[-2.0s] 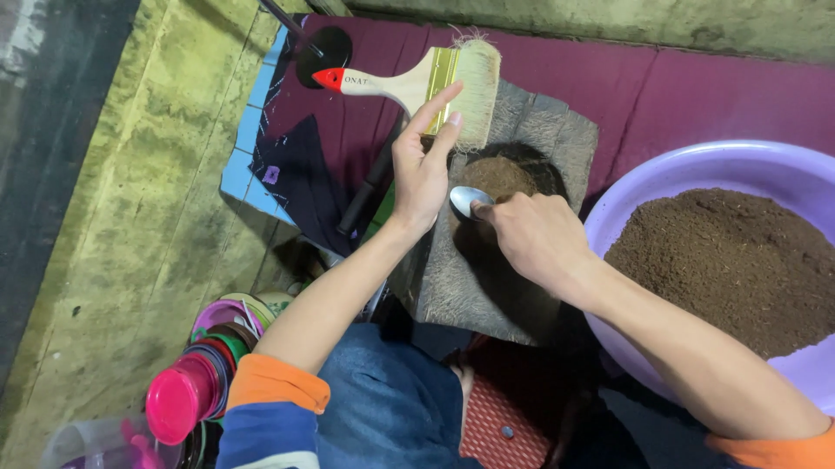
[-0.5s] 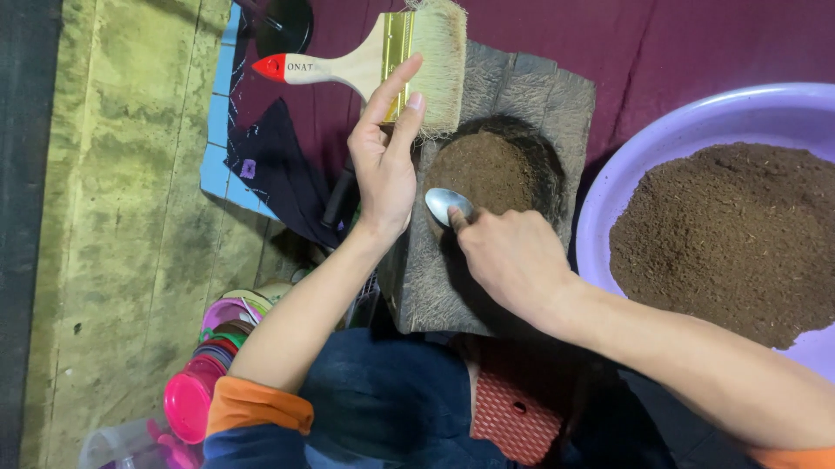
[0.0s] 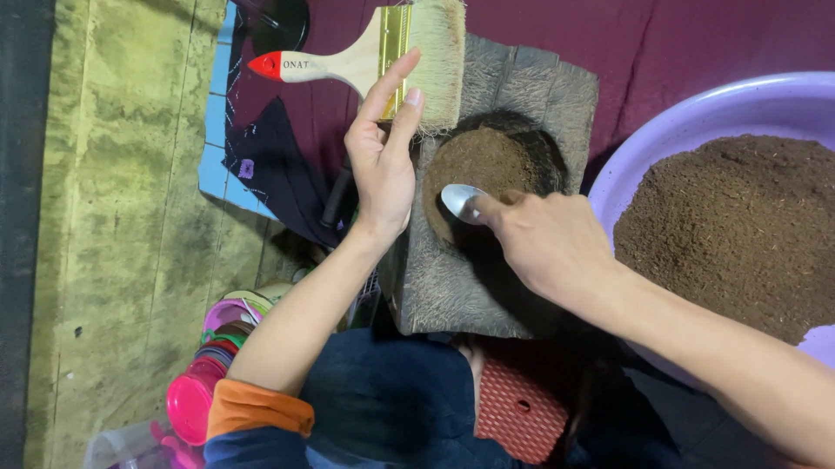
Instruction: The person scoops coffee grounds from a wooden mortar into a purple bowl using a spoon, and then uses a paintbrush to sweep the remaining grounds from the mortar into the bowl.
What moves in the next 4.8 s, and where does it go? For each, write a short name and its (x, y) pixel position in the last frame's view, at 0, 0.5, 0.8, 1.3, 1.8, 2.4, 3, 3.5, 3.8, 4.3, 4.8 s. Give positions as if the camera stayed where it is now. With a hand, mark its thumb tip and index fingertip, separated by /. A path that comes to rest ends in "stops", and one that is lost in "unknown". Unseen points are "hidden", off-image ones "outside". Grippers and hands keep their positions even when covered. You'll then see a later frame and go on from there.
metal spoon: (472, 207) (484, 239) (483, 255) (480, 261) (475, 256) (479, 260) (497, 256) (493, 255) (487, 248) (495, 235) (516, 238)
right hand: (512, 220)/(481, 208) (474, 225)/(479, 231) (455, 232)/(464, 247) (456, 227)/(467, 240) (453, 221)/(464, 239) (453, 230)/(464, 243) (464, 234)/(479, 241) (464, 230)/(477, 240) (455, 222)/(477, 236) (469, 208)/(474, 218) (488, 226)/(492, 224)

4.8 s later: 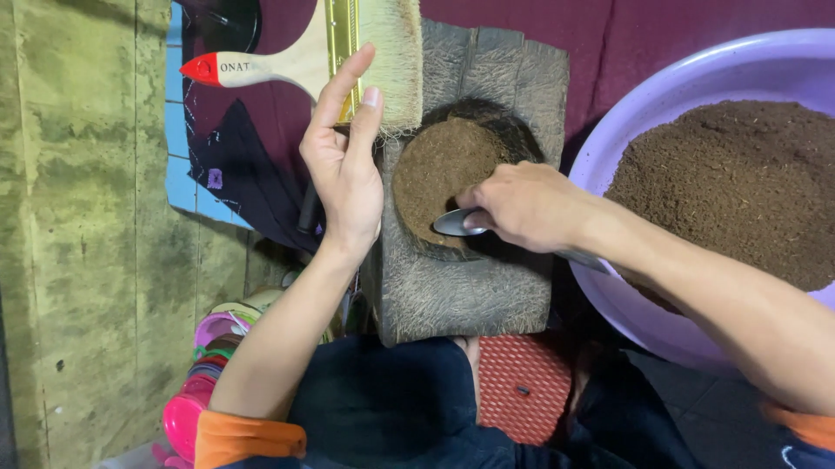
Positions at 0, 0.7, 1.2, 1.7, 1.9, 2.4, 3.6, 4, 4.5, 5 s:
paintbrush with red-tipped handle: (320, 63) (313, 67) (307, 73) (318, 70) (320, 73) (326, 74) (333, 71) (336, 67) (339, 52) (341, 44)
metal spoon: (496, 232) (502, 219) (510, 173) (529, 194) (513, 167) (500, 204) (717, 112) (623, 132) (664, 222) (596, 203)
left hand: (373, 92)/(367, 53) (369, 89)/(361, 53) (374, 95)/(368, 57) (393, 98)/(388, 59) (394, 96)/(392, 57) (399, 101)/(395, 66) (406, 98)/(403, 65) (406, 98)/(405, 62) (467, 115)/(421, 59) (428, 151)/(424, 61)
right hand: (466, 222)/(470, 219) (489, 201)/(511, 211) (509, 176)/(522, 155) (542, 188)/(496, 180) (503, 167)/(518, 149) (526, 185)/(492, 187) (640, 141)/(672, 156) (624, 115)/(634, 131) (622, 229)/(644, 198) (591, 229)/(591, 175)

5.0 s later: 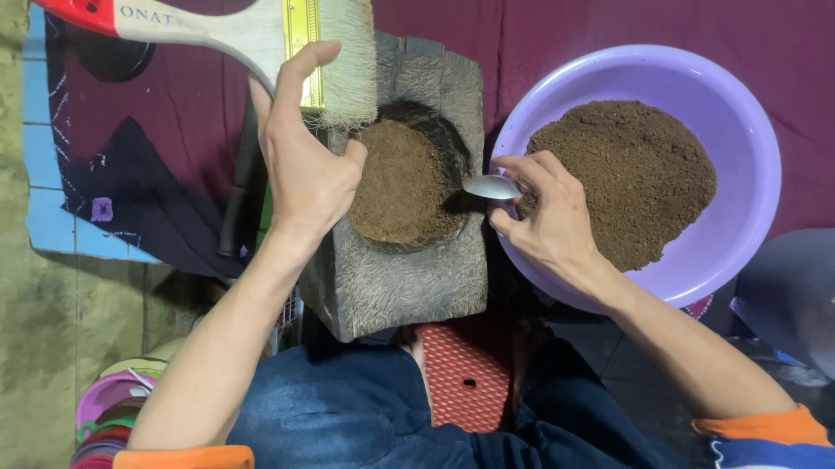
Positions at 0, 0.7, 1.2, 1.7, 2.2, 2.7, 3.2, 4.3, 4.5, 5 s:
paintbrush with red-tipped handle: (248, 34) (251, 33) (479, 90) (553, 167) (515, 142) (473, 125) (461, 141) (573, 164) (531, 171) (556, 96)
metal spoon: (502, 189) (519, 176) (617, 145) (650, 126) (638, 148) (704, 299) (679, 309) (658, 312) stops
purple plastic bowl: (635, 177) (635, 177) (635, 177) (635, 177) (635, 177) (635, 177) (617, 177) stops
left hand: (348, 145)/(337, 53) (350, 136)/(341, 50) (450, 204)/(471, 135) (547, 246)/(547, 168) (517, 229)/(504, 156) (502, 225)/(483, 151) (503, 227)/(478, 158) (570, 218)/(544, 146) (549, 234)/(521, 196) (569, 167)/(548, 92)
right hand: (502, 212)/(495, 165) (519, 197)/(515, 157) (584, 149)/(587, 138) (596, 126)/(608, 122) (612, 153)/(620, 138) (665, 281)/(696, 313) (649, 274)/(668, 289) (629, 282)/(656, 294) (625, 278)/(654, 294) (625, 278)/(649, 294)

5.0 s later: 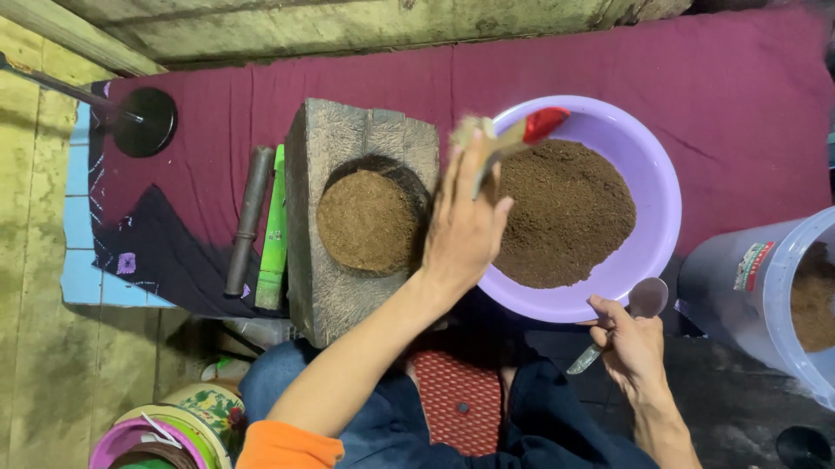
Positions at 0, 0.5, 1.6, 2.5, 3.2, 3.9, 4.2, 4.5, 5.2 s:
paintbrush with red-tipped handle: (496, 146) (401, 132) (211, 184) (200, 190) (204, 183) (232, 187) (240, 186) (232, 181) (255, 170)
metal spoon: (620, 324) (618, 328) (656, 329) (633, 329) (657, 305) (539, 328) (449, 276) (401, 187) (387, 172)
purple plastic bowl: (564, 208) (557, 214) (584, 203) (555, 218) (555, 215) (541, 218) stops
left hand: (517, 202)/(488, 143) (445, 203)/(426, 140) (272, 195)/(245, 173) (294, 197)/(242, 170) (291, 195)/(254, 171) (289, 195)/(251, 170) (304, 195)/(263, 169) (302, 190)/(261, 162) (318, 193)/(307, 173)
right hand: (591, 298)/(613, 311) (589, 302)/(617, 319) (623, 298)/(635, 311) (600, 305)/(615, 312) (618, 293)/(643, 286) (520, 334)/(517, 321) (454, 291)/(446, 262) (418, 188)/(400, 180) (404, 170)/(398, 164)

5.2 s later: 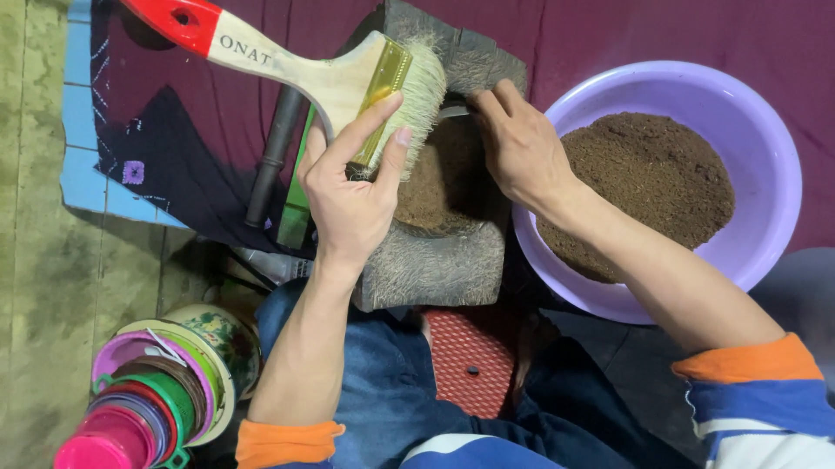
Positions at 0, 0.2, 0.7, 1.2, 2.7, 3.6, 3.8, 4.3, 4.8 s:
paintbrush with red-tipped handle: (329, 85) (323, 86) (324, 83) (326, 83) (324, 83) (297, 84) (305, 82) (286, 92) (279, 90)
metal spoon: (462, 112) (447, 118) (454, 124) (453, 105) hidden (437, 109) (431, 146) (431, 115) (435, 140)
left hand: (399, 128)/(393, 99) (397, 126)/(391, 100) (389, 119)/(387, 98) (381, 116)/(388, 94) (378, 120)/(389, 95) (368, 111)/(353, 78) (373, 114)/(347, 74) (363, 119)/(351, 88) (358, 117)/(362, 95)
right hand: (484, 114)/(477, 105) (459, 117)/(456, 101) (468, 141)/(446, 112) (473, 123)/(447, 94) (451, 124)/(437, 112) (467, 132)/(459, 122) (460, 164)/(452, 156) (464, 144)/(451, 130) (456, 155)/(454, 147)

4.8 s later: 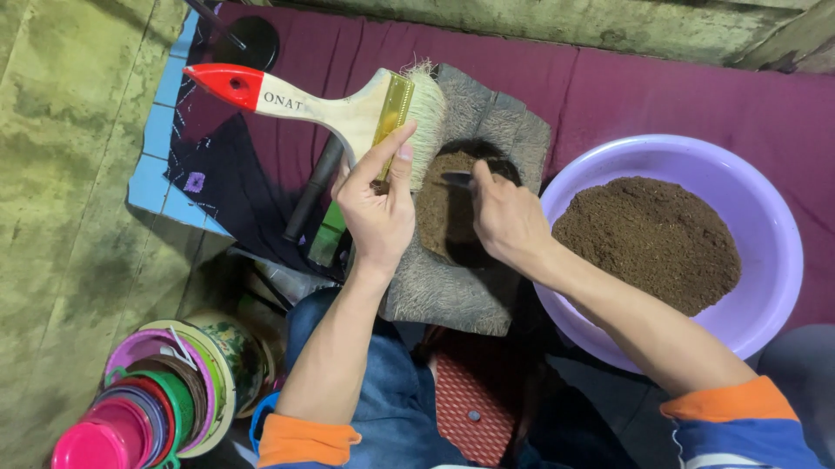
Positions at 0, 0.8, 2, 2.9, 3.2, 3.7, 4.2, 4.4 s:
metal spoon: (466, 179) (462, 186) (456, 167) (458, 164) (438, 223) (461, 170) (438, 234) (461, 246)
left hand: (408, 146)/(415, 129) (420, 145)/(413, 126) (438, 157)/(414, 130) (439, 154)/(413, 129) (439, 156)/(412, 135) (436, 158)/(412, 137) stops
right hand: (483, 194)/(482, 187) (473, 197)/(476, 196) (460, 188)/(467, 182) (461, 183)/(470, 184) (452, 235)/(454, 231) (471, 181)/(479, 178) (457, 244)/(455, 234) (482, 247)/(478, 241)

